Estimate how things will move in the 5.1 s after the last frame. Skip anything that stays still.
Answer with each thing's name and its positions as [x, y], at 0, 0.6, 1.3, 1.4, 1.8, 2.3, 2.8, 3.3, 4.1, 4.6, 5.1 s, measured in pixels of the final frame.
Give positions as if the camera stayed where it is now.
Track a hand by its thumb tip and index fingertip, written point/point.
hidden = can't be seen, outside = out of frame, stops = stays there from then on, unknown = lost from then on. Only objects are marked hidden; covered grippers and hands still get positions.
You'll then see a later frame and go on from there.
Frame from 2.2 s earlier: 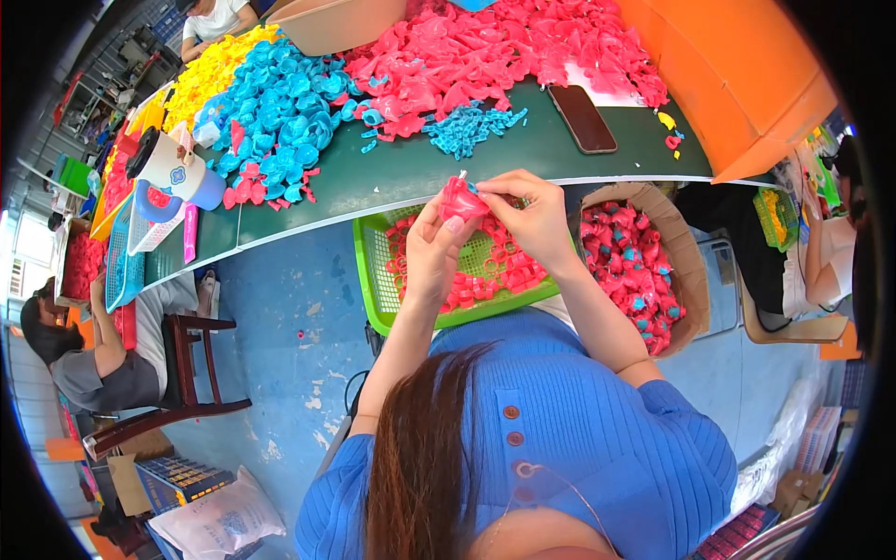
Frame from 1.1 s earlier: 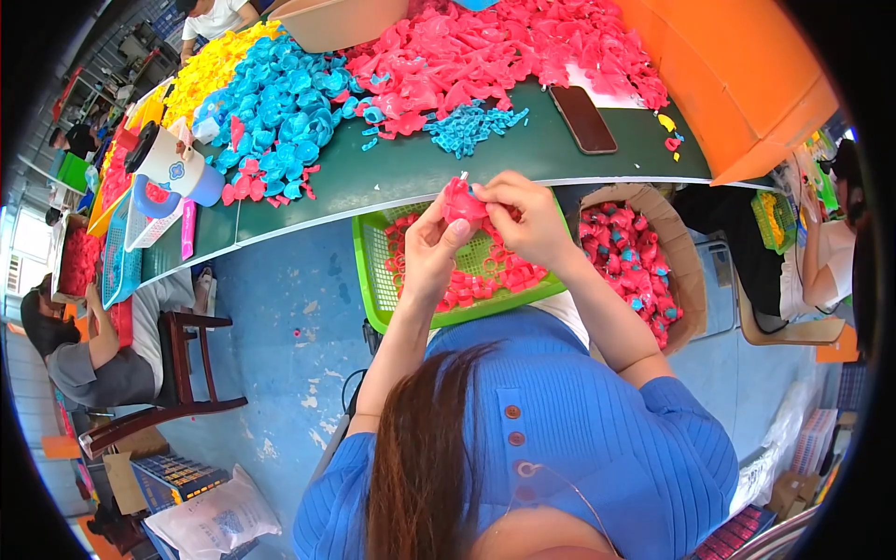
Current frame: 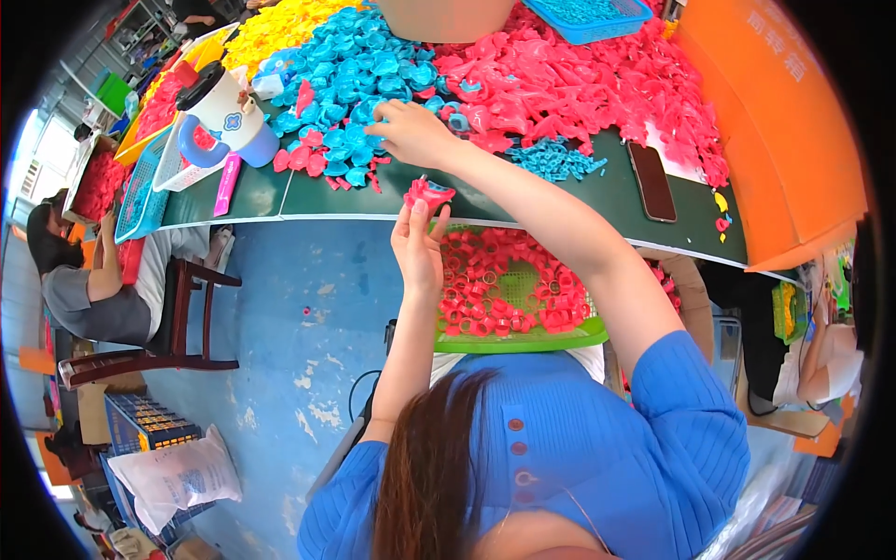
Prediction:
pink toy shell with metal pin: [428, 195] [464, 201] [522, 246] [523, 247] [522, 247] [522, 244] [519, 237] [492, 214] [499, 218] [507, 228] [535, 227]
small blue toy teeth piece: [438, 188] [480, 194] [549, 259] [550, 260] [547, 261] [542, 261] [536, 258] [504, 229] [501, 230] [506, 238] [530, 230]
blue curved toy belly piece: hidden [475, 140] [530, 225] [530, 225] [529, 230] [527, 231] [526, 227] [502, 204] [512, 209] [523, 219] [555, 225]
left hand: [413, 204]/[424, 193] [448, 214]/[456, 188] [483, 234]/[523, 224] [483, 233]/[523, 223] [474, 226]/[524, 223] [489, 225]/[519, 215] [525, 248]/[527, 225] [479, 218]/[486, 200] [473, 212]/[492, 195] [484, 217]/[507, 205] [509, 230]/[524, 204]
right hand: [387, 141]/[379, 136] [486, 137]/[482, 129] [552, 222]/[554, 213] [552, 225]/[555, 216] [553, 230]/[557, 224] [548, 231]/[557, 228] [544, 231]/[554, 231] [522, 161]/[532, 170] [611, 156]/[613, 150] [563, 233]/[564, 191] [537, 264]/[543, 194]

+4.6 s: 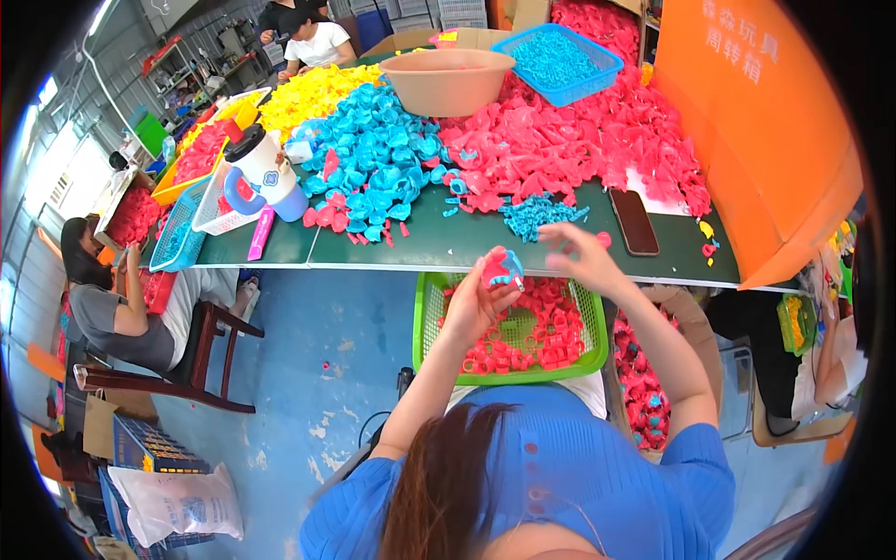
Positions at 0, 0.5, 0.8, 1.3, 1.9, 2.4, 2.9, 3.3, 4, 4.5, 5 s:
pink toy shell with metal pin: [500, 272] [520, 266] [511, 269] [503, 263] [510, 267] [511, 266] [517, 269] [517, 274] [520, 277] [521, 266] [519, 285]
small blue toy teeth piece: [500, 280] [518, 270] [510, 276] hidden hidden hidden hidden hidden hidden hidden hidden
blue curved toy belly piece: [514, 263] [537, 263] [531, 271] [521, 263] [529, 270] [530, 273] hidden hidden hidden hidden [518, 287]
pink toy shell half: [602, 241] [595, 247] [595, 247] [591, 250] [587, 252] [589, 248] [526, 260] [525, 266] [524, 270] [527, 258] [524, 271]
left hand: [479, 262]/[500, 253] [497, 270]/[512, 249] [509, 276]/[509, 251] [496, 267]/[502, 251] [497, 270]/[511, 257] [494, 269]/[515, 263] [503, 274]/[519, 270] [505, 275]/[520, 270] [505, 277]/[522, 275] [518, 292]/[520, 261] [519, 310]/[504, 266]
right hand: [547, 271]/[547, 235] [522, 296]/[525, 237] [518, 302]/[520, 257] [574, 236]/[588, 211] [592, 263]/[591, 236] [592, 264]/[588, 235] [530, 290]/[526, 248] [529, 292]/[524, 252] [530, 297]/[524, 258] [529, 282]/[524, 247] [529, 309]/[528, 263]

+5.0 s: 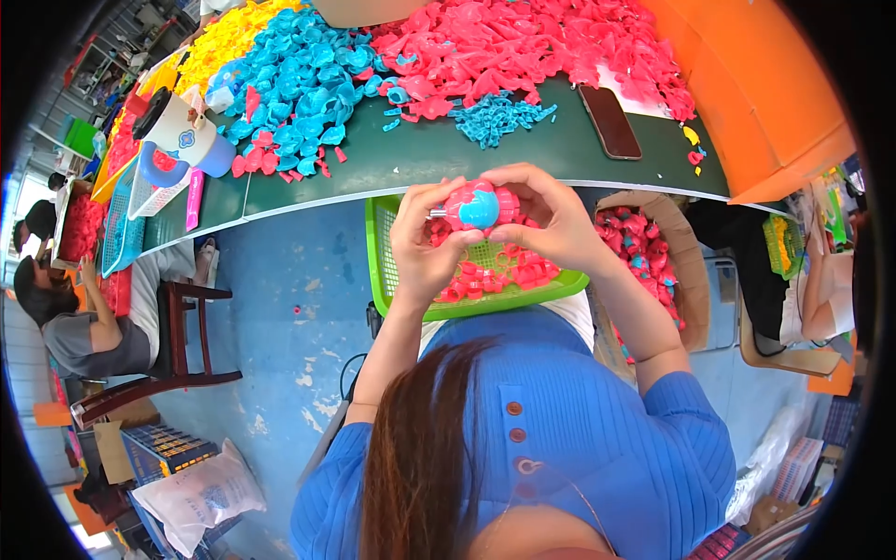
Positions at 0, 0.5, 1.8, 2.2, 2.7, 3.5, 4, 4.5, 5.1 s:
pink toy shell with metal pin: [479, 207] [492, 213] [459, 190] [466, 197] [513, 200] hidden hidden hidden hidden
blue curved toy belly piece: [479, 210] [490, 215] [450, 188] [457, 193] [503, 198] hidden hidden hidden hidden
pink toy shell half: [483, 192] [494, 198] [464, 178] [470, 184] [523, 192] hidden hidden hidden hidden
pink toy shell half: hidden hidden hidden hidden hidden hidden hidden [538, 80] [474, 193]
left hand: [483, 236]/[458, 185] [498, 240]/[473, 190] [455, 204]/[442, 181] [462, 208]/[455, 188] [504, 212]/[498, 197] [471, 208]/[479, 197] [479, 217]/[484, 201] [469, 209]/[475, 193] [469, 203]/[470, 180]
right hand: [495, 236]/[487, 179] [515, 233]/[511, 194] [494, 183]/[484, 165] [489, 194]/[486, 179] [504, 210]/[517, 180] [617, 240]/[619, 249] [556, 64]/[570, 73] [554, 80]/[564, 99] [487, 188]/[499, 209]

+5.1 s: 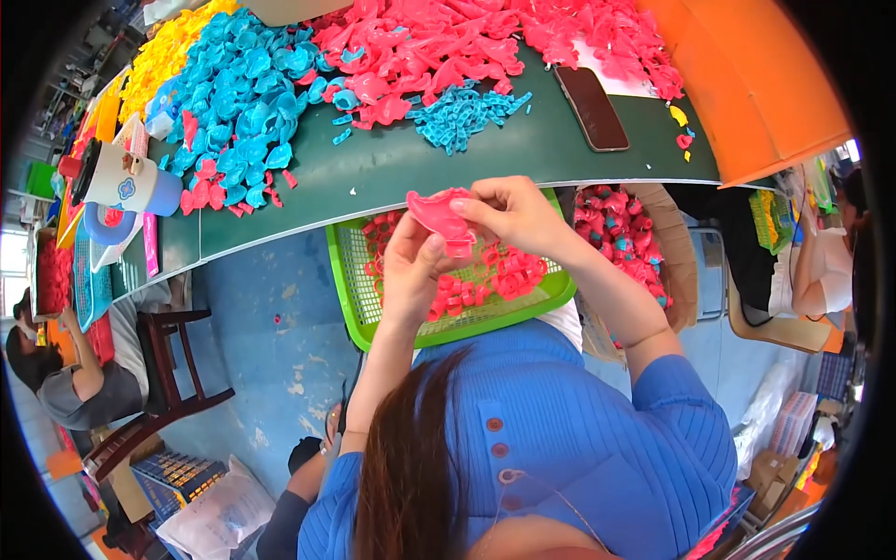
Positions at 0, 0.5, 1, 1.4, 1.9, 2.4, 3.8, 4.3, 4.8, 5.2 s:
pink toy shell half: [442, 218] [330, 163] stops
pink toy shell with metal pin: hidden hidden hidden [466, 212] [399, 226] [414, 218] [438, 213] [440, 222] [438, 222] [425, 219]
small blue toy teeth piece: hidden hidden hidden hidden hidden [523, 97] [462, 190] [456, 194] [450, 197] [438, 199]
left hand: [438, 231]/[437, 196] [340, 169]/[294, 153] [304, 204]/[264, 193] [461, 218]/[440, 173] [370, 215]/[389, 198] [375, 216]/[403, 194] [444, 233]/[417, 193] [458, 246]/[418, 207] [456, 244]/[417, 208] [444, 240]/[406, 208]
right hand: [457, 207]/[473, 227] [551, 75]/[557, 76] [562, 39]/[585, 33] [481, 166]/[445, 196] [534, 96]/[531, 83] [532, 95]/[531, 87] [483, 204]/[477, 186] [472, 207]/[468, 193] [467, 208]/[465, 198] [458, 237]/[450, 204]

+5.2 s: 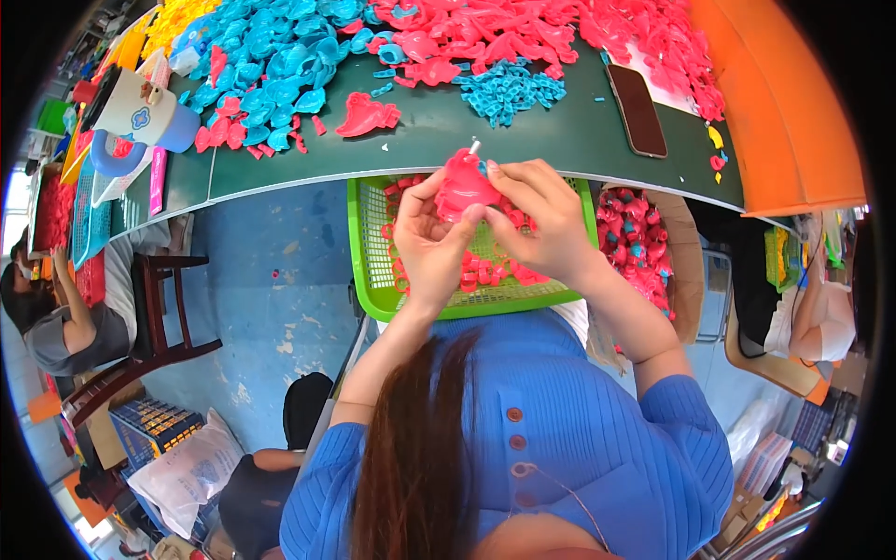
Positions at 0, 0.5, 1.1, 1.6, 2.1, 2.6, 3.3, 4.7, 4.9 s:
pink toy shell with metal pin: [465, 186] [322, 173] [366, 160] [469, 203] [462, 205] [459, 206] [457, 204] [490, 174] [507, 171]
small blue toy teeth piece: [483, 168] [340, 152] [394, 154] [487, 223] [480, 221] [477, 219] [475, 218] [509, 191] [527, 188]
blue curved toy belly piece: hidden hidden [412, 77] [482, 155] [464, 174] [458, 177] [455, 176] [494, 144] [510, 138]
left hand: [481, 211]/[445, 172] [318, 182]/[307, 168] [344, 171]/[342, 145] [436, 185]/[460, 173] [433, 184]/[451, 176] [430, 179]/[454, 172] [429, 181]/[451, 177] [463, 146]/[485, 155] [477, 143]/[492, 151]
right hand: [496, 210]/[496, 176] [353, 100]/[350, 97] [427, 69]/[431, 70] [500, 149]/[485, 127] [482, 166]/[480, 160] [469, 171]/[477, 171] [467, 169]/[473, 168] [516, 145]/[511, 134] [535, 139]/[527, 122]

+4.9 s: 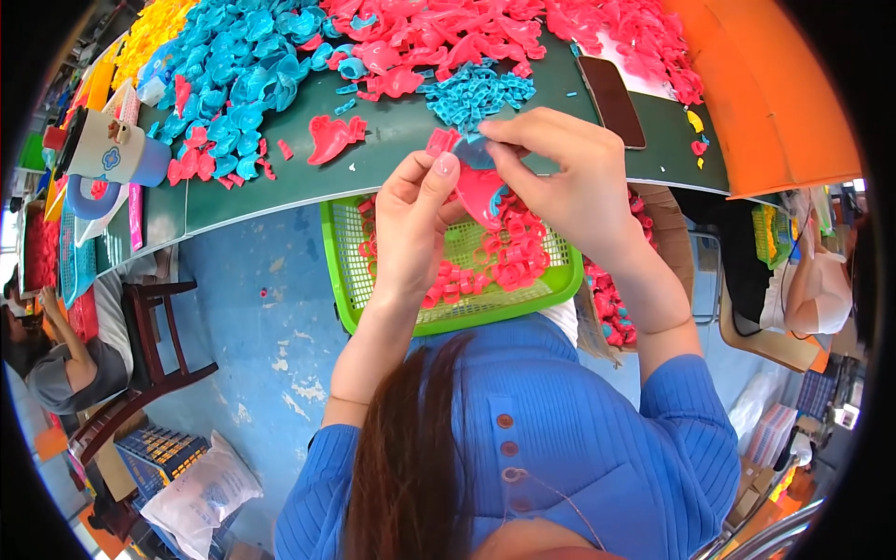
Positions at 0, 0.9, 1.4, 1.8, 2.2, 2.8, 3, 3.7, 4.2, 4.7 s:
pink toy shell half: [335, 137] [335, 137] [335, 137] [335, 137] [335, 137] [335, 137] [335, 137] [330, 137] [396, 114] [388, 120]
pink toy shell with metal pin: [475, 185] [472, 187] [469, 186] [467, 187] [465, 192] [459, 166] [462, 176] [304, 192] [333, 191] [368, 204]
small blue toy teeth piece: [497, 202] [494, 203] [490, 200] [490, 198] [486, 201] [485, 192] [481, 198] [299, 211] [317, 208] [350, 224]
blue curved toy belly piece: [475, 151] [469, 149] [464, 149] [462, 153] [460, 160] [471, 156] [473, 163] [338, 188] [361, 190] [403, 211]
left hand: [440, 159]/[458, 165] [441, 159]/[451, 171] [439, 157]/[453, 167] [438, 159]/[448, 168] [438, 165]/[445, 166] [491, 210]/[431, 130] [480, 210]/[446, 142] [299, 220]/[299, 176] [302, 219]/[331, 164] [333, 239]/[356, 168]
right hand: [502, 149]/[491, 132] [496, 145]/[494, 135] [490, 144]/[482, 130] [488, 146]/[479, 135] [479, 153]/[473, 144] [493, 147]/[503, 149] [489, 148]/[498, 149] [331, 120]/[319, 111] [406, 154]/[400, 145] [383, 190]/[364, 203]

